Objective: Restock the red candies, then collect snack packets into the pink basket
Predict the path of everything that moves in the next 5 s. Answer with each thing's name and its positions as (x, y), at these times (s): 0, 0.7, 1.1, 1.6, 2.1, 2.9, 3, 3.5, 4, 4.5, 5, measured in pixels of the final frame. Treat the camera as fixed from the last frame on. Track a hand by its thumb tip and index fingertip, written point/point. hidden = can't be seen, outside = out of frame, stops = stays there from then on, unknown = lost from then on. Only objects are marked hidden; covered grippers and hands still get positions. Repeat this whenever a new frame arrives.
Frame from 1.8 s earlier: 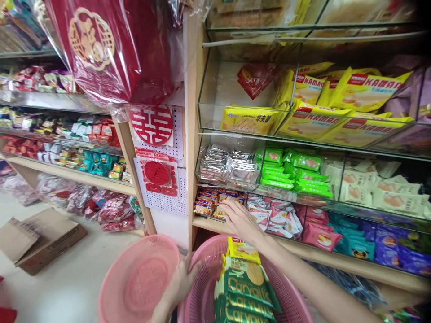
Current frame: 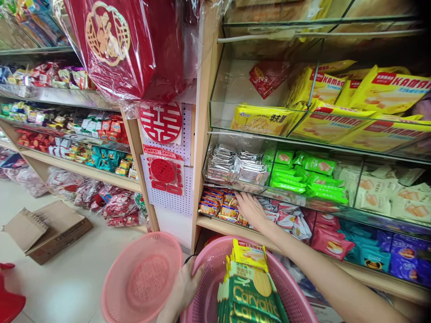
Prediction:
bunch of small orange-and-blue snack packets: hidden hidden hidden hidden hidden (244, 228) (248, 240) (250, 263) (250, 278) (248, 280) (252, 284)
left hand: (203, 264)/(204, 260) (202, 265)/(204, 263) (203, 266)/(202, 262) (202, 267)/(202, 262) (203, 267)/(202, 263) (200, 267)/(199, 258) (200, 267)/(197, 254) (215, 270)/(214, 247) (246, 300)/(245, 263) (243, 300)/(245, 263) (246, 304)/(248, 265)
right hand: (243, 203)/(235, 194) (241, 205)/(233, 202) (230, 215)/(226, 212) (228, 215)/(224, 207) (228, 216)/(224, 198) (246, 228)/(242, 223) (251, 238)/(247, 236) (252, 264)/(251, 251) (249, 277)/(245, 262) (260, 278)/(250, 270) (264, 285)/(250, 273)

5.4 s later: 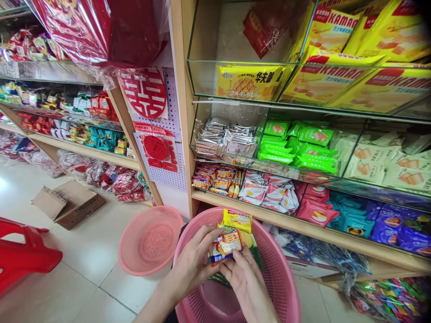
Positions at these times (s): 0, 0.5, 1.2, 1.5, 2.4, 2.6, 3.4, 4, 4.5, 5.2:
bunch of small orange-and-blue snack packets: (226, 246) (228, 247) (205, 222) (206, 231) (207, 235) (207, 238) (202, 247) stops
left hand: (223, 260)/(228, 229) (226, 261)/(231, 232) (213, 232)/(208, 219) (209, 238)/(204, 236) (209, 249)/(206, 234) (211, 250)/(206, 237) (191, 222)/(191, 213) (193, 230)/(194, 219) (186, 204)/(189, 202) (196, 200)/(198, 198)
right hand: (235, 249)/(234, 232) (232, 252)/(237, 234) (254, 260)/(259, 240) (283, 266)/(284, 250) (277, 275)/(273, 262) (275, 274)/(271, 262) (252, 232)/(252, 224) (207, 188)/(204, 177) (205, 188)/(200, 181) (204, 189)/(199, 182)

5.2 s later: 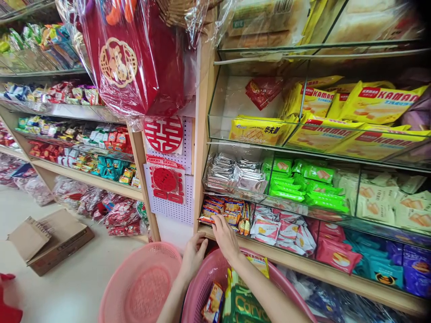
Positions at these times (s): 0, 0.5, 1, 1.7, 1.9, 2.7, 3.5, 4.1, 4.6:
small orange-and-blue snack packet: (207, 220) (207, 237) (194, 250) (198, 260) (197, 262) (219, 268) (233, 277) (225, 276) (221, 285)
small orange-and-blue snack packet: hidden hidden hidden hidden hidden (235, 263) (240, 282) (231, 280) (223, 288)
left hand: (208, 239)/(208, 235) (205, 243)/(205, 231) (194, 247)/(195, 245) (200, 257)/(199, 254) (200, 258)/(199, 256) (225, 266)/(223, 263) (238, 276)/(234, 255) (230, 284)/(222, 258) (220, 288)/(214, 266)
right hand: (216, 225)/(210, 217) (216, 244)/(211, 231) (230, 221)/(225, 211) (238, 209)/(231, 205) (239, 211)/(233, 210) (234, 264)/(235, 262) (249, 283)/(241, 276) (249, 289)/(236, 277) (295, 307)/(282, 288)

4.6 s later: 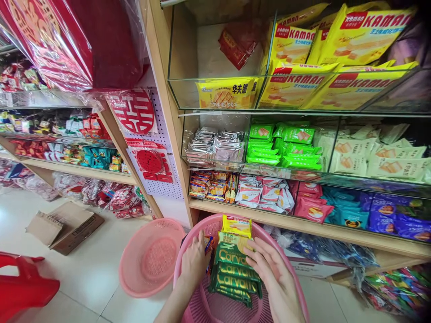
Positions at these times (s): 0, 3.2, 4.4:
bunch of orange-and-white snack packets: hidden (233, 194) (246, 247)
left hand: (207, 247)/(203, 232) (228, 197)/(226, 182) (238, 245)/(233, 227)

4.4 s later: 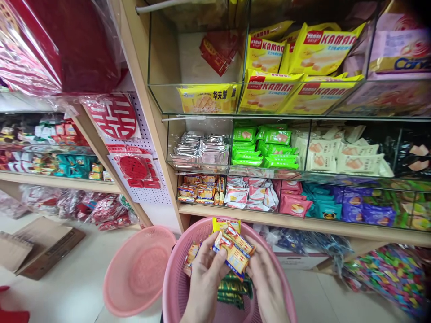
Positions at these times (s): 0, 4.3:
bunch of orange-and-white snack packets: (234, 250) (198, 251)
left hand: (225, 249)/(221, 231) (194, 245)/(185, 230)

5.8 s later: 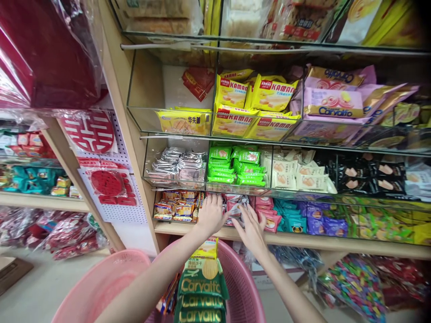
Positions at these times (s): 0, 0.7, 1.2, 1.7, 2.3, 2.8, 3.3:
bunch of white-and-pink snack packets: (236, 208) (236, 208) (236, 208) (236, 208) (247, 211) (237, 224) (231, 248)
left hand: (230, 210)/(221, 195) (236, 203)/(228, 196) (233, 201)/(231, 196) (235, 201)/(235, 196) (244, 211)/(250, 203) (235, 219)/(233, 217) (228, 239)/(229, 240)
right hand: (235, 219)/(238, 205) (233, 224)/(233, 211) (233, 224)/(233, 211) (232, 227)/(232, 215) (231, 227)/(229, 218) (246, 239)/(244, 224) (246, 252)/(237, 240)

